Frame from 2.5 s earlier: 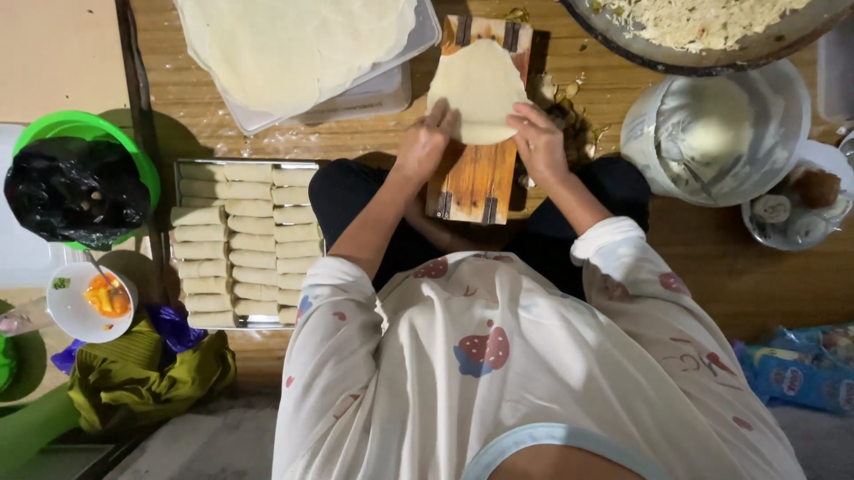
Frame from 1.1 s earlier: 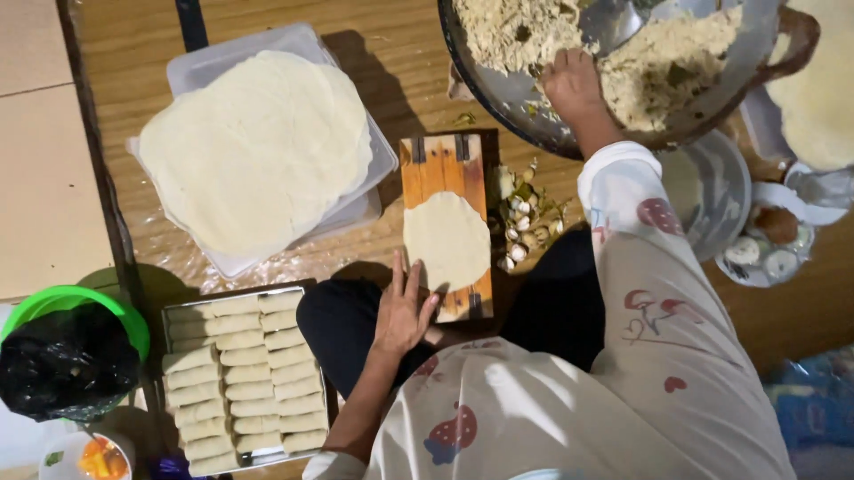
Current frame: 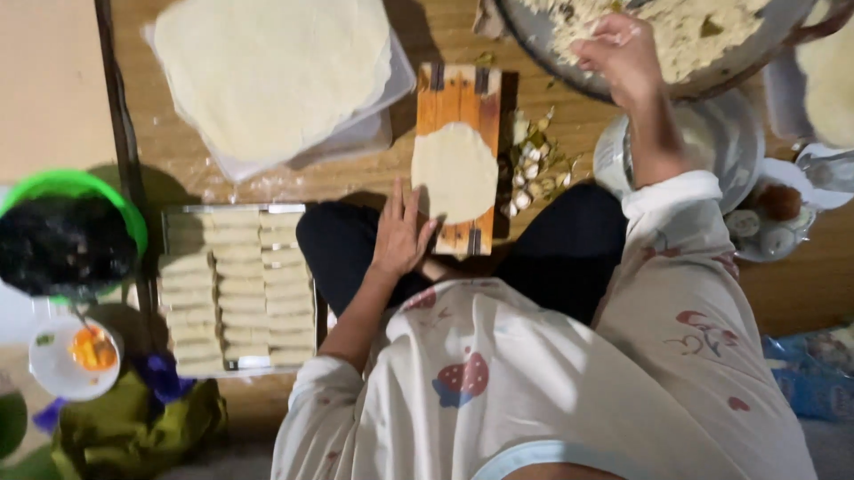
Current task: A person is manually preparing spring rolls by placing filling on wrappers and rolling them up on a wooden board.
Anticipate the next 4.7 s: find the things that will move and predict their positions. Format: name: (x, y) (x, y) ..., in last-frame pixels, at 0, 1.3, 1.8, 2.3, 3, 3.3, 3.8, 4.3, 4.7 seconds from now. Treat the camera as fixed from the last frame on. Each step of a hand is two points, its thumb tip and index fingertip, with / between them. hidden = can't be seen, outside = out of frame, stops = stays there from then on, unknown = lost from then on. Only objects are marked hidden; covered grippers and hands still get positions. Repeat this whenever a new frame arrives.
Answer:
portion of shredded filling: (576, 49) (442, 204) (441, 200) (441, 201) (443, 206) (438, 207) (441, 207) stops
left hand: (434, 222)/(417, 189) (433, 217)/(425, 193) (431, 211)/(432, 201) (439, 218)/(436, 202) (424, 211)/(430, 203) (430, 208)/(430, 199) (429, 208)/(421, 204) (442, 221)/(434, 198) (432, 217)/(432, 206)
right hand: (582, 47)/(594, 40) (589, 90)/(586, 89) (452, 211)/(456, 208) (452, 207)/(451, 206) (624, 96)/(626, 86) (441, 214)/(438, 201) (439, 206)/(441, 200) (448, 210)/(451, 211) (451, 222)/(445, 196)

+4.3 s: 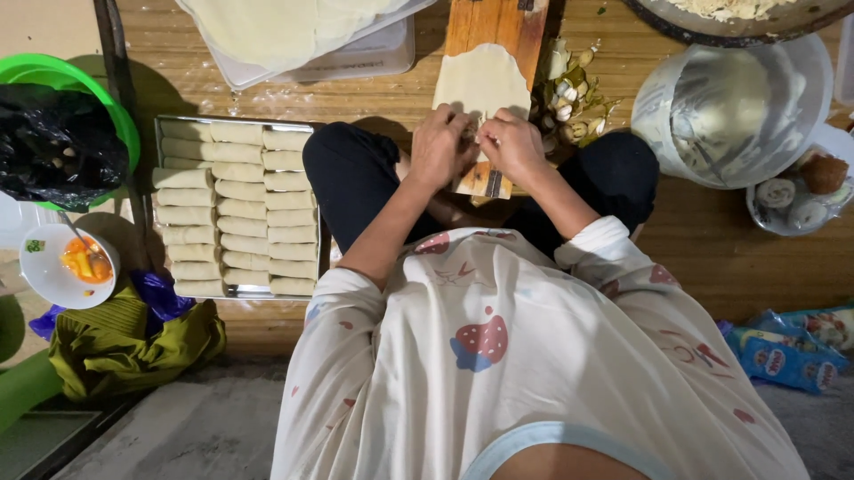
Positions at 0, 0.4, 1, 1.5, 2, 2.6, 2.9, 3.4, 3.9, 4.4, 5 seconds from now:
metal spoon: (707, 156) (707, 156) (707, 156) (707, 156) (696, 136) (687, 121) (682, 114) (672, 102) (700, 111) (532, 118) (498, 131)
left hand: (474, 151)/(470, 123) (464, 146)/(465, 132) (477, 151)/(479, 118) (489, 144)/(500, 109) (482, 133)/(470, 113) (483, 123)/(472, 109) (475, 128)/(467, 117) (475, 129)/(466, 117) (469, 134)/(459, 128) (459, 150)/(453, 141) (464, 151)/(467, 152)
right hand: (481, 139)/(484, 141) (484, 153)/(481, 123) (494, 148)/(493, 133) (567, 83)/(581, 77) (728, 61)/(733, 64) (709, 142)/(717, 144) (764, 96)/(757, 98) (672, 123)/(669, 113) (702, 150)/(704, 130) (565, 145)/(559, 135) (527, 154)/(520, 141)

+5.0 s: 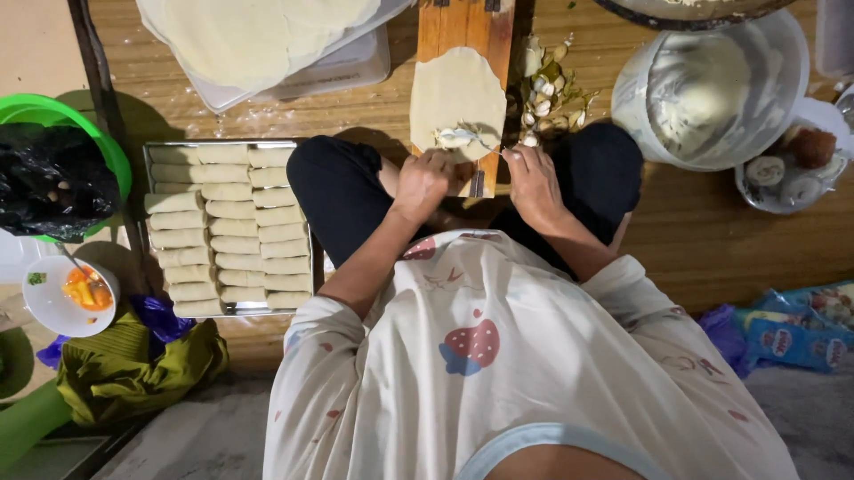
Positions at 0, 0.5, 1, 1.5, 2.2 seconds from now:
metal spoon: (478, 143) (514, 126) (592, 123) (677, 121) (677, 121)
left hand: (449, 163)/(452, 164) (457, 171)/(459, 171) (461, 161)/(458, 169) (455, 159)/(460, 150) (427, 131)/(420, 134)
right hand: (510, 163)/(502, 150) (540, 160)/(536, 153) (715, 134)/(739, 124) (479, 158)/(479, 148) (476, 133)/(483, 132)

